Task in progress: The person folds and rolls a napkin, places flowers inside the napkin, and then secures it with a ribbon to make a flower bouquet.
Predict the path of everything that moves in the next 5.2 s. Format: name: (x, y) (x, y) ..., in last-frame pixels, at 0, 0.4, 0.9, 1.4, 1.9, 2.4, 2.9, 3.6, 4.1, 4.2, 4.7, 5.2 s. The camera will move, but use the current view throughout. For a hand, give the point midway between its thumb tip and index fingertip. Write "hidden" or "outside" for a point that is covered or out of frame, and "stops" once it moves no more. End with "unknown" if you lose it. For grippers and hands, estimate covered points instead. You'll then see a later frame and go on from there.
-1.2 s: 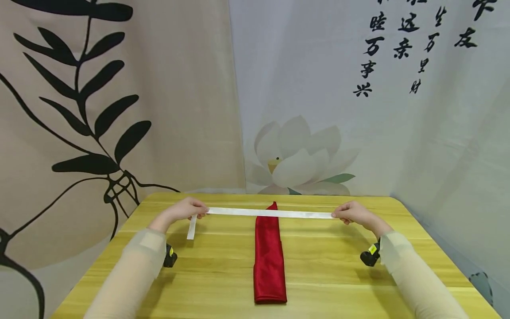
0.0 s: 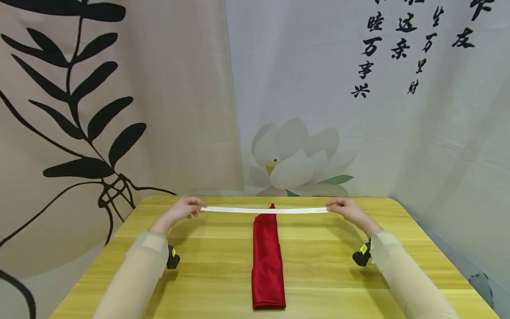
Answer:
white satin ribbon: (265, 211) (268, 207) (266, 202) (267, 202) (267, 200) (265, 205) (265, 206) (266, 209) (279, 214) (279, 215) (279, 221) (280, 228)
left hand: (200, 206) (202, 203) (204, 199) (209, 198) (210, 199) (210, 202) (209, 205) (217, 207) (210, 212) (210, 213) (206, 219) (201, 226)
right hand: (322, 207) (324, 205) (319, 200) (316, 202) (315, 199) (314, 204) (315, 206) (323, 209) (319, 215) (319, 215) (321, 221) (323, 228)

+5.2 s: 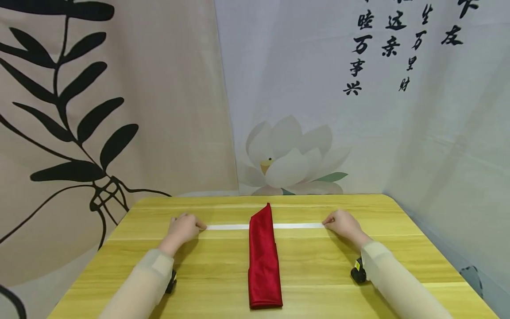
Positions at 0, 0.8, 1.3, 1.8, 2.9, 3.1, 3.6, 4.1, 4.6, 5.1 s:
white satin ribbon: (276, 226) (275, 231) (276, 231) (276, 233) (278, 246) stops
left hand: (197, 227) (195, 233) (193, 234) (192, 235) (185, 250) (185, 251) (186, 250) (186, 242) (205, 228) (230, 221)
right hand: (319, 225) (325, 228) (332, 230) (333, 235) (338, 245) (338, 244) (340, 243) (332, 230) (308, 220) (282, 226)

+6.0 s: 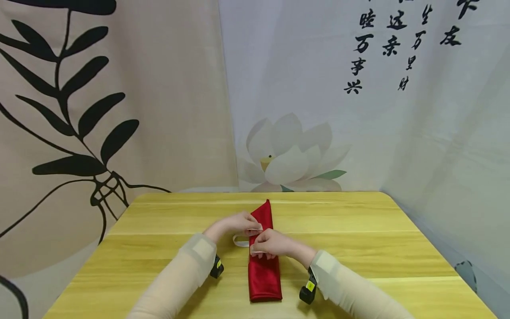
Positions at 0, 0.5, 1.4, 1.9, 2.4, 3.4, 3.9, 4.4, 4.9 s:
white satin ribbon: (243, 244) (243, 244) (266, 249) (266, 250) (267, 249) (263, 231) stops
left hand: (252, 232) (259, 226) (259, 232) (254, 248) (251, 253) (233, 229) (228, 228) (228, 229) (238, 232)
right hand: (248, 252) (244, 257) (268, 228) (265, 231) (267, 231) (294, 227) (300, 228) (307, 228) (280, 229)

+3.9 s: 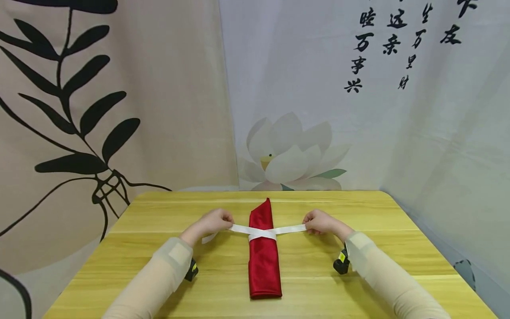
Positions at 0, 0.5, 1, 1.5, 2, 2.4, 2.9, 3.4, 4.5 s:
left hand: (228, 226) (229, 228) (238, 230) (255, 229) (255, 235) stops
right hand: (300, 227) (307, 226) (280, 227) (265, 234) (262, 235) (269, 234) (284, 229) (268, 226) (260, 234)

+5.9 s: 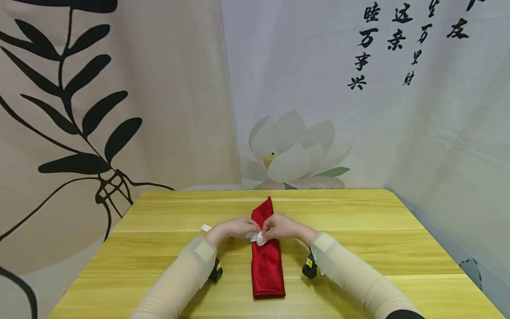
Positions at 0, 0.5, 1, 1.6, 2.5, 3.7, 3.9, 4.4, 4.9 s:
left hand: (253, 233) (254, 240) (253, 240) (253, 238) (255, 243) stops

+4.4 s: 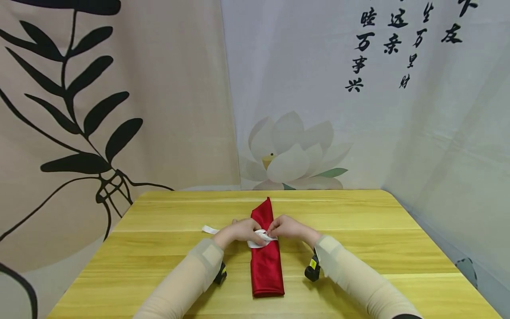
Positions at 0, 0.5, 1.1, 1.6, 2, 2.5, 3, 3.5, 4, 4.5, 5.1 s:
left hand: (257, 242) (257, 242) (259, 240) (259, 239) (259, 239) (256, 239) (247, 241) (236, 239) (230, 235) (230, 234) (232, 238)
right hand: (265, 235) (265, 233) (268, 232) (266, 235) (267, 236) (268, 234) (269, 233) (275, 231) (286, 226) (296, 226) (292, 223)

